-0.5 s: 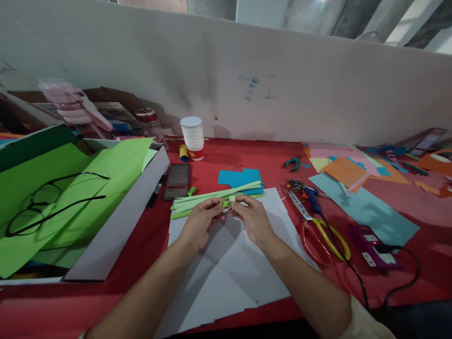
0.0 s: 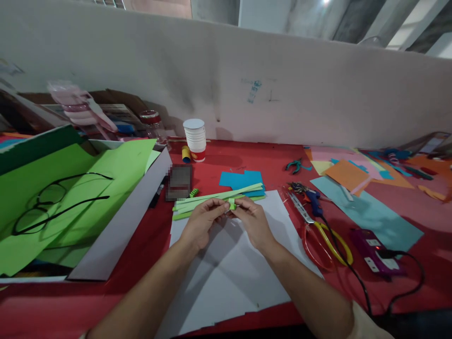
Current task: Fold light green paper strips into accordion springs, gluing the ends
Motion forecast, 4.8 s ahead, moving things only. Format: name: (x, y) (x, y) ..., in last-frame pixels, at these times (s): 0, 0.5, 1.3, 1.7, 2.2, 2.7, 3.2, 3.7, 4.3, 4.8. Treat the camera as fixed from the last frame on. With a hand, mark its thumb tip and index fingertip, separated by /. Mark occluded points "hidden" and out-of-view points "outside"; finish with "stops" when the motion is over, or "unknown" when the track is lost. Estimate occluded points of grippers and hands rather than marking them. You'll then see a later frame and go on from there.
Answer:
left hand: (232, 205)/(228, 207) (229, 203)/(225, 200) (227, 203)/(223, 201) (228, 204)/(225, 200) (229, 209)/(225, 200) (229, 210)/(223, 202) (228, 210)/(215, 207) (229, 206)/(225, 197) (230, 207)/(227, 203) (229, 209)/(224, 205)

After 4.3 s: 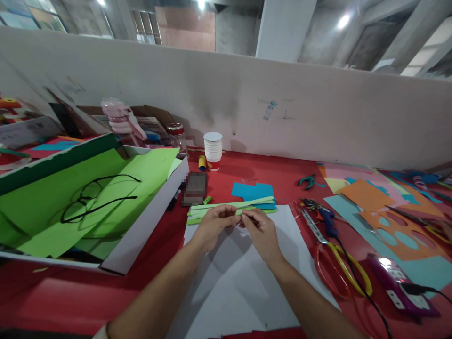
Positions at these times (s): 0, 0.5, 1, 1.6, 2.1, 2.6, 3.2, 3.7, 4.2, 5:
light green folded paper spring: (239, 212) (239, 214) (245, 219) (233, 208) (229, 204) (224, 200) (220, 197) (224, 199) stops
scissors with red and yellow handles: (330, 250) (330, 250) (330, 250) (328, 252) (340, 255) (301, 242) (247, 224) (255, 226) stops
left hand: (242, 217)/(239, 213) (241, 219)/(237, 215) (247, 226)/(243, 222) (236, 212)/(225, 207) (229, 206)/(217, 208) (226, 203)/(214, 205) (223, 200)/(213, 204) (227, 203)/(216, 204) stops
right hand: (243, 216)/(239, 213) (244, 216)/(240, 216) (247, 222)/(243, 220) (329, 261)/(325, 244) (346, 260)/(332, 245) unknown

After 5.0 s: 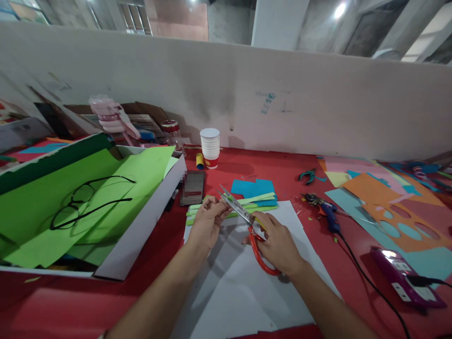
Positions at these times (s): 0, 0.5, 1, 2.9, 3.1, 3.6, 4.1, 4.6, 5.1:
light green folded paper spring: (225, 199) (229, 198) (235, 205) (238, 206) (239, 206) (236, 206) stops
scissors with red and yellow handles: (255, 228) (279, 211) (295, 222) stops
blue hot glue gun: (327, 209) (327, 209) (323, 206) (282, 224) (279, 226) (263, 237) (261, 246) (298, 215) (321, 209)
left hand: (228, 203)/(216, 204) (229, 203)/(217, 204) (236, 208)/(225, 206) (238, 211)/(231, 206) (238, 211)/(231, 206) (237, 210)/(231, 206) (237, 212)/(231, 204) (236, 209)/(230, 203) (235, 207)/(227, 203)
right hand: (251, 235)/(250, 218) (271, 212)/(277, 204) (313, 210)/(318, 209) (279, 235)/(277, 219) (276, 239)/(274, 221) (276, 252)/(269, 230) (278, 258)/(268, 237) (295, 227)/(294, 223) (320, 212)/(318, 221)

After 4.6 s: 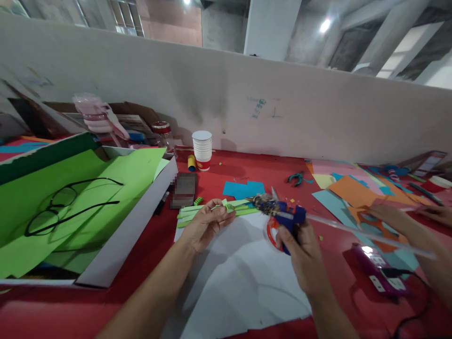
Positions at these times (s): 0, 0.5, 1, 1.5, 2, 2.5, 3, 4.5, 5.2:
blue hot glue gun: (284, 214) (307, 208) (306, 213) stops
left hand: (227, 210)/(221, 204) (226, 208)/(218, 205) (225, 206)/(216, 203) (228, 207)/(221, 202) (231, 212)/(223, 205) (233, 212)/(225, 207) (228, 209)/(224, 211) (232, 211)/(225, 210) (233, 215)/(233, 205)
right hand: (283, 226)/(282, 222) (307, 212)/(305, 221) (279, 211)/(279, 209) (233, 212)/(233, 204) (234, 215)/(232, 207) (236, 214)/(236, 209) (235, 212)/(234, 206) (234, 215)/(234, 206) (233, 218)/(233, 208)

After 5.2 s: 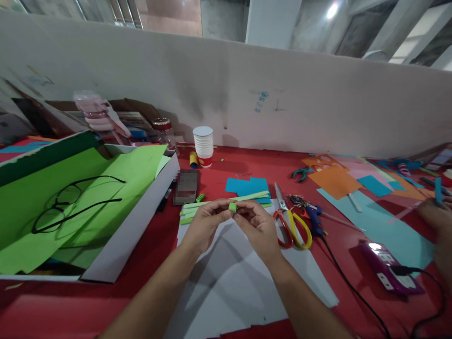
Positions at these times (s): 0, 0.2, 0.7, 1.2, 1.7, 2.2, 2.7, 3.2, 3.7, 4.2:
light green folded paper spring: (232, 207) (231, 205) (237, 217) (234, 217) (234, 217) (236, 212) (235, 209) (231, 204) stops
blue hot glue gun: (311, 211) (311, 211) (311, 211) (311, 211) (311, 211) (311, 211) (309, 208) (319, 198) (271, 222) (263, 226)
left hand: (235, 212)/(235, 202) (234, 208)/(237, 203) (237, 216)/(239, 209) (236, 214)/(234, 210) (235, 214)/(225, 210) (235, 212)/(230, 210) (231, 211)/(229, 202) (228, 207)/(228, 199) stops
right hand: (235, 216)/(235, 205) (234, 217)/(234, 201) (240, 218)/(228, 208) (236, 218)/(224, 209) (234, 218)/(224, 210) (237, 213)/(229, 205) (302, 210)/(301, 207) (309, 214)/(312, 217) (264, 233)/(258, 229) (258, 239)/(253, 236)

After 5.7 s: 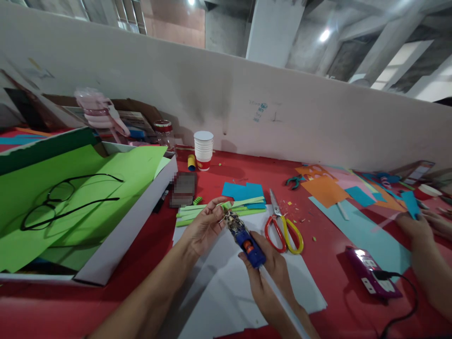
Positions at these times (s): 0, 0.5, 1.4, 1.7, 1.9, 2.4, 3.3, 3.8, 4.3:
blue hot glue gun: (246, 242) (243, 248) (303, 207) (305, 212) (304, 216) stops
left hand: (227, 210)/(224, 199) (227, 210)/(224, 200) (226, 206)/(220, 201) (227, 208)/(220, 204) (231, 219)/(226, 209) (220, 233)/(229, 231) (226, 238)/(229, 238) (218, 242)/(228, 240) (213, 232)/(222, 219)
right hand: (246, 254)/(246, 231) (250, 256)/(246, 234) (295, 213)/(298, 215) (298, 219)/(302, 225) (294, 208)/(297, 206) (248, 219)/(242, 217) (236, 229)/(228, 227) (230, 237)/(218, 230) (226, 234)/(218, 233)

